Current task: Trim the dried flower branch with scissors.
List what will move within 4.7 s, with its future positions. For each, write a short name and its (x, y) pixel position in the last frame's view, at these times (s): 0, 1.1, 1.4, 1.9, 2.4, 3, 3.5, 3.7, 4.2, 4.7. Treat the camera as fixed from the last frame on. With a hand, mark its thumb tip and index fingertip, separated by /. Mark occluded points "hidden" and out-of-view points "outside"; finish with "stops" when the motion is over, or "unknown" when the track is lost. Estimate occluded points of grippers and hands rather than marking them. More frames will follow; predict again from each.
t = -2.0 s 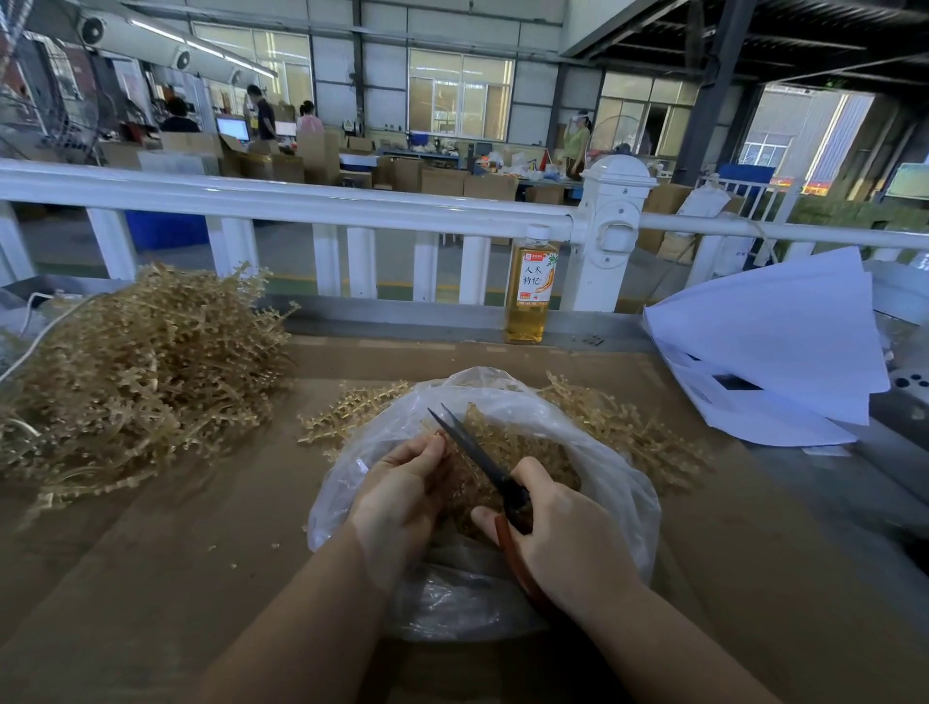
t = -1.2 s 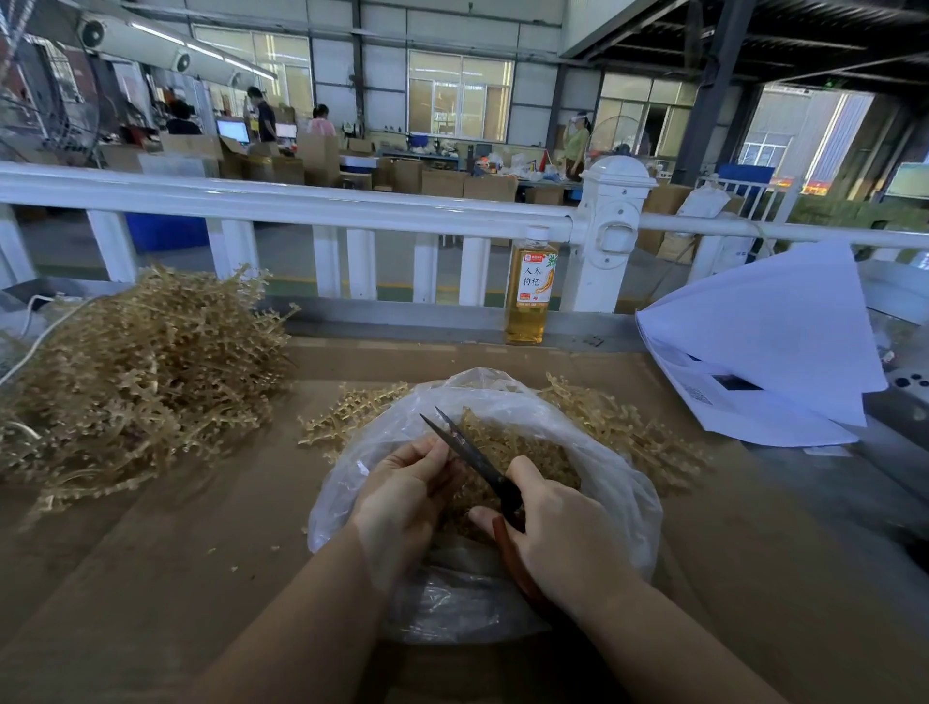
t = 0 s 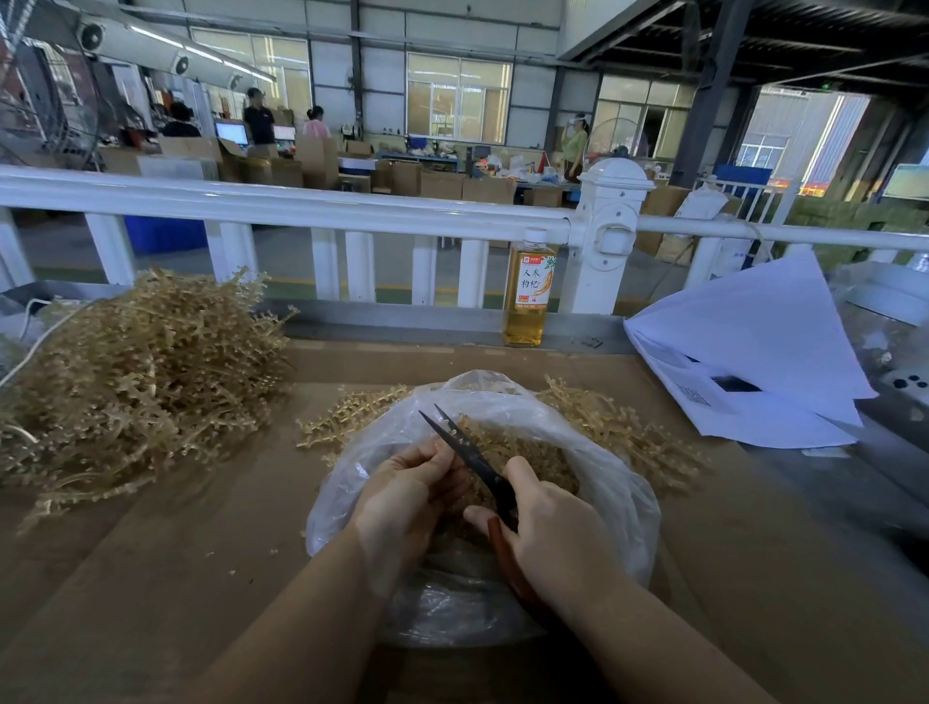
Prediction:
red-handled scissors: (504, 495) (521, 473) (512, 424) (536, 392) (529, 429) (517, 469) (510, 489) stops
dried flower branch: (453, 441) (454, 444) (472, 423) (485, 403) (480, 439) (429, 427) (404, 431) stops
left hand: (452, 454)/(458, 458) (455, 448)/(453, 447) (466, 420)/(468, 419) (465, 422)/(437, 396) (495, 459)/(494, 449) (466, 447)/(445, 436) (445, 445)/(435, 439) (441, 439)/(434, 434) (433, 433)/(419, 420) (437, 439)/(433, 431)
right hand: (463, 502)/(500, 487) (481, 473)/(500, 462) (479, 433)/(491, 411) (509, 405)/(514, 383) (506, 454)/(510, 424) (477, 465)/(498, 454) (472, 489)/(498, 484) (470, 492)/(497, 485) stops

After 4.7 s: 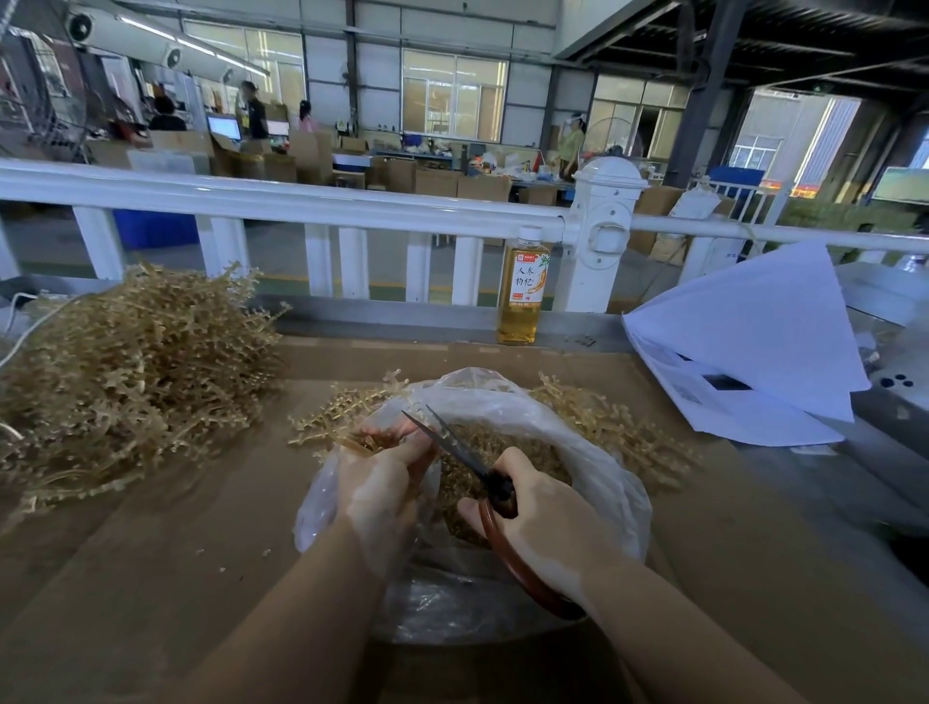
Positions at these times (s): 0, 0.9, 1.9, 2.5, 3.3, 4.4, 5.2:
dried flower branch: (398, 422) (406, 450) (405, 452) (409, 454) (416, 455) stops
left hand: (430, 437)/(427, 429) (433, 448)/(406, 442) (433, 455)/(422, 437) (442, 458)/(433, 444) (444, 455)/(425, 448) (441, 444)/(457, 430) (448, 458)/(450, 442)

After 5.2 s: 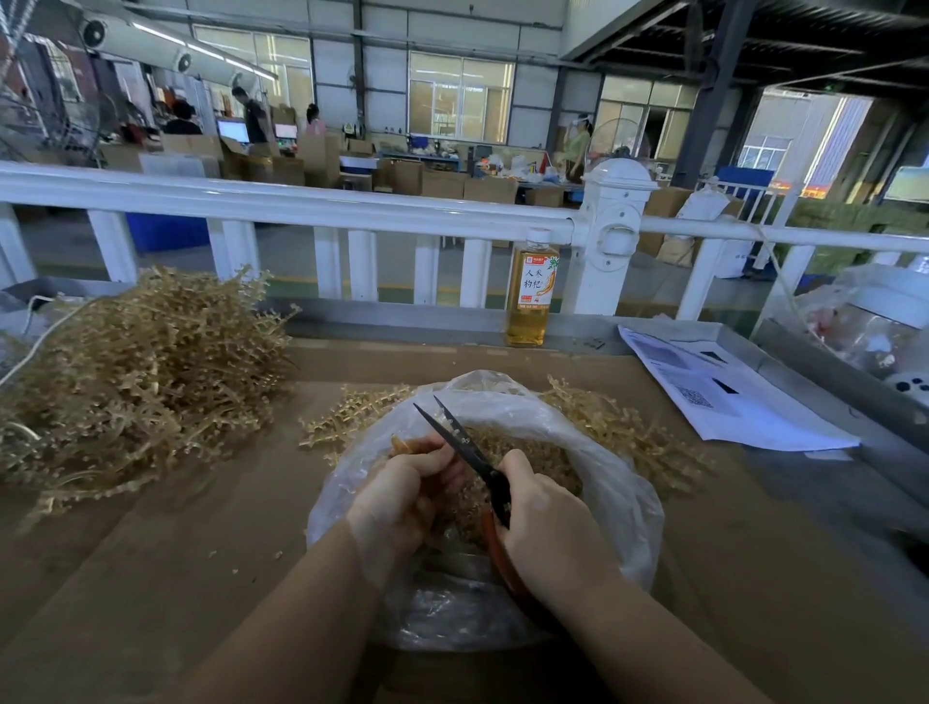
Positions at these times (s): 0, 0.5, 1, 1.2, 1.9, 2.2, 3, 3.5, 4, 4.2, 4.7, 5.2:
red-handled scissors: (498, 489) (503, 492) (501, 484) (501, 486) (501, 483) (504, 485) (527, 483) (516, 487) (521, 489) (520, 490) (506, 496) (509, 497)
dried flower branch: (433, 454) (433, 455) (437, 450) (436, 452) (443, 451) (441, 450) (445, 436) (441, 441) (444, 431) stops
left hand: (458, 460)/(460, 444) (454, 448)/(459, 441) (461, 459)/(469, 448) (464, 458)/(469, 448) (465, 462)/(472, 455) (467, 459)/(473, 454) (470, 471)/(470, 451) (465, 462)/(453, 459) (465, 461)/(451, 431) (451, 452)/(441, 429) (446, 450)/(442, 435) (454, 453)/(449, 438)
right hand: (481, 492)/(494, 479) (478, 493)/(495, 480) (476, 484)/(498, 477) (476, 484)/(495, 479) (478, 474)/(494, 472) (475, 477)/(500, 477) (506, 481)/(511, 469) (493, 492)/(500, 470) (501, 487)/(508, 477) (491, 493)/(506, 484) (466, 507)/(499, 490) (471, 506)/(503, 489)

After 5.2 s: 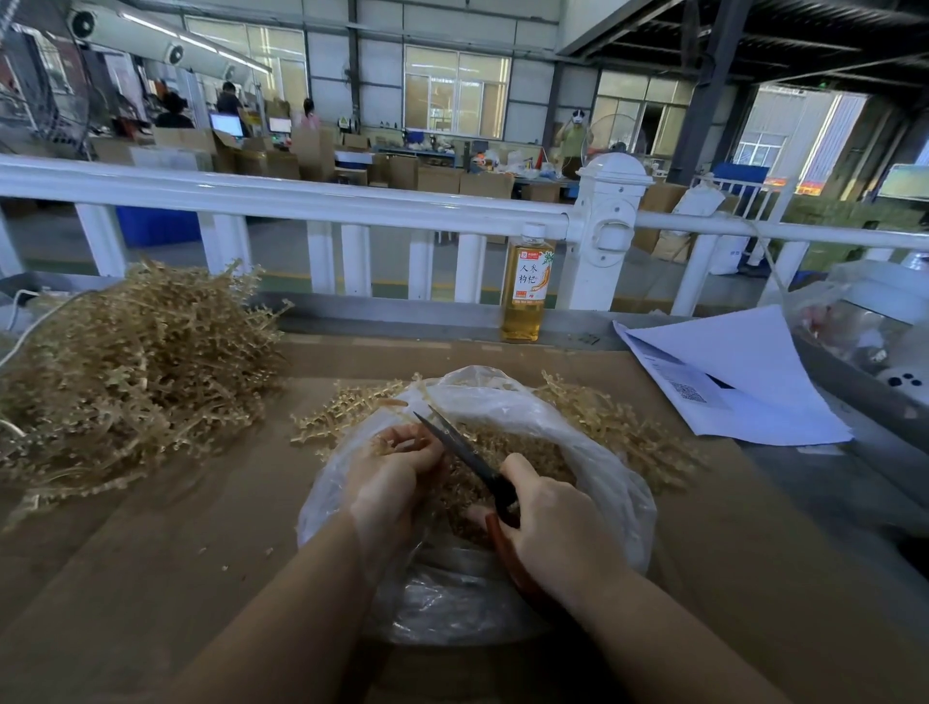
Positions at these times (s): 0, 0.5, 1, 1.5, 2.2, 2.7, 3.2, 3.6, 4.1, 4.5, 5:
right hand: (463, 501)/(496, 485) (460, 501)/(496, 482) (461, 496)/(490, 477) (460, 501)/(491, 478) (465, 498)/(492, 472) (464, 500)/(499, 485) (464, 500)/(491, 473) (472, 484)/(500, 468) (468, 488)/(500, 476) (464, 498)/(491, 479) (460, 487)/(490, 473)

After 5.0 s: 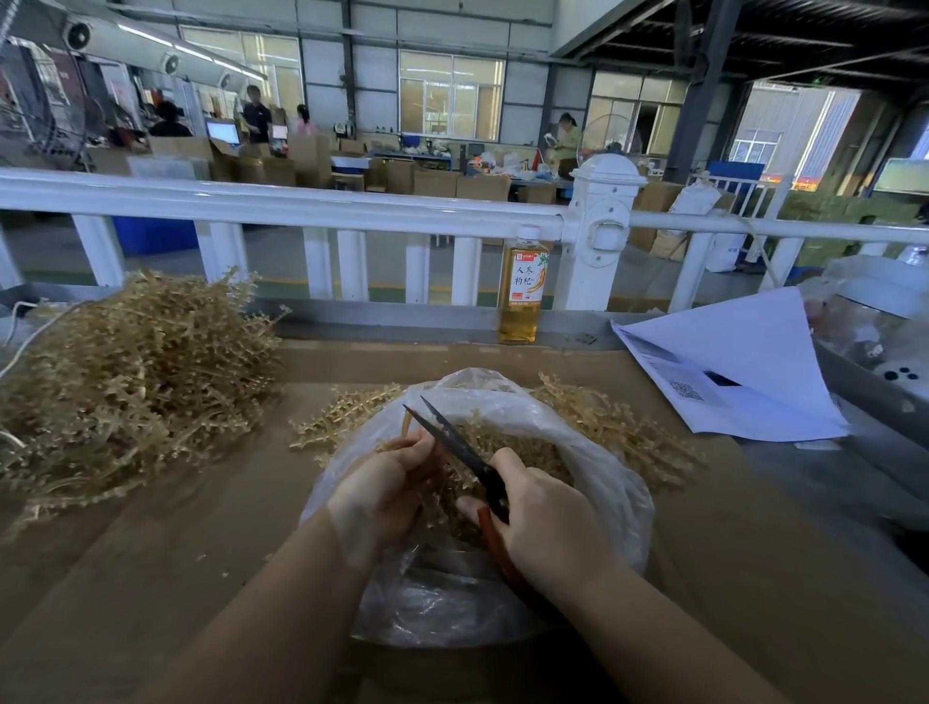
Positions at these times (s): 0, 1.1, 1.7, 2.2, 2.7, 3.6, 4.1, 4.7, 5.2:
left hand: (437, 443)/(450, 436) (437, 443)/(439, 430) (442, 447)/(439, 447) (441, 438)/(446, 445) (447, 487)/(475, 456) (433, 455)/(431, 442) (442, 465)/(434, 430) (446, 453)/(417, 428) (443, 445)/(440, 432)
right hand: (457, 491)/(486, 477) (464, 488)/(476, 472) (459, 491)/(479, 480) (464, 490)/(484, 477) (472, 491)/(492, 479) (466, 493)/(498, 490) (466, 497)/(499, 492) (463, 505)/(497, 494) (463, 505)/(491, 484)

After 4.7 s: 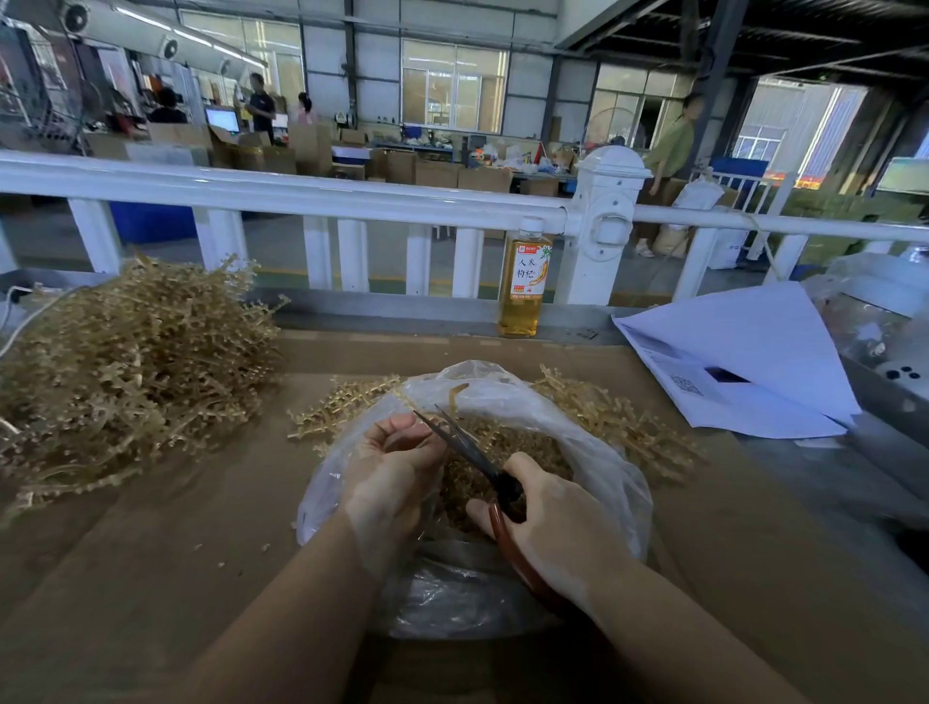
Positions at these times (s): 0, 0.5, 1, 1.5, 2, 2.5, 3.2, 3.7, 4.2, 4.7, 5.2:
left hand: (447, 445)/(418, 419) (443, 436)/(441, 424) (434, 440)/(414, 413) (438, 441)/(423, 418) (436, 438)/(425, 424) (443, 436)/(425, 432) (443, 445)/(435, 436) (444, 444)/(432, 433) (446, 446)/(438, 430) (439, 458)/(440, 416) (446, 433)/(448, 430)
right hand: (464, 496)/(498, 485) (463, 496)/(491, 476) (461, 503)/(493, 484) (461, 498)/(491, 479) (460, 495)/(486, 471) (461, 492)/(485, 474) (450, 488)/(484, 474) (452, 486)/(484, 477) (453, 489)/(487, 484) (466, 474)/(493, 470) (465, 478)/(492, 473)

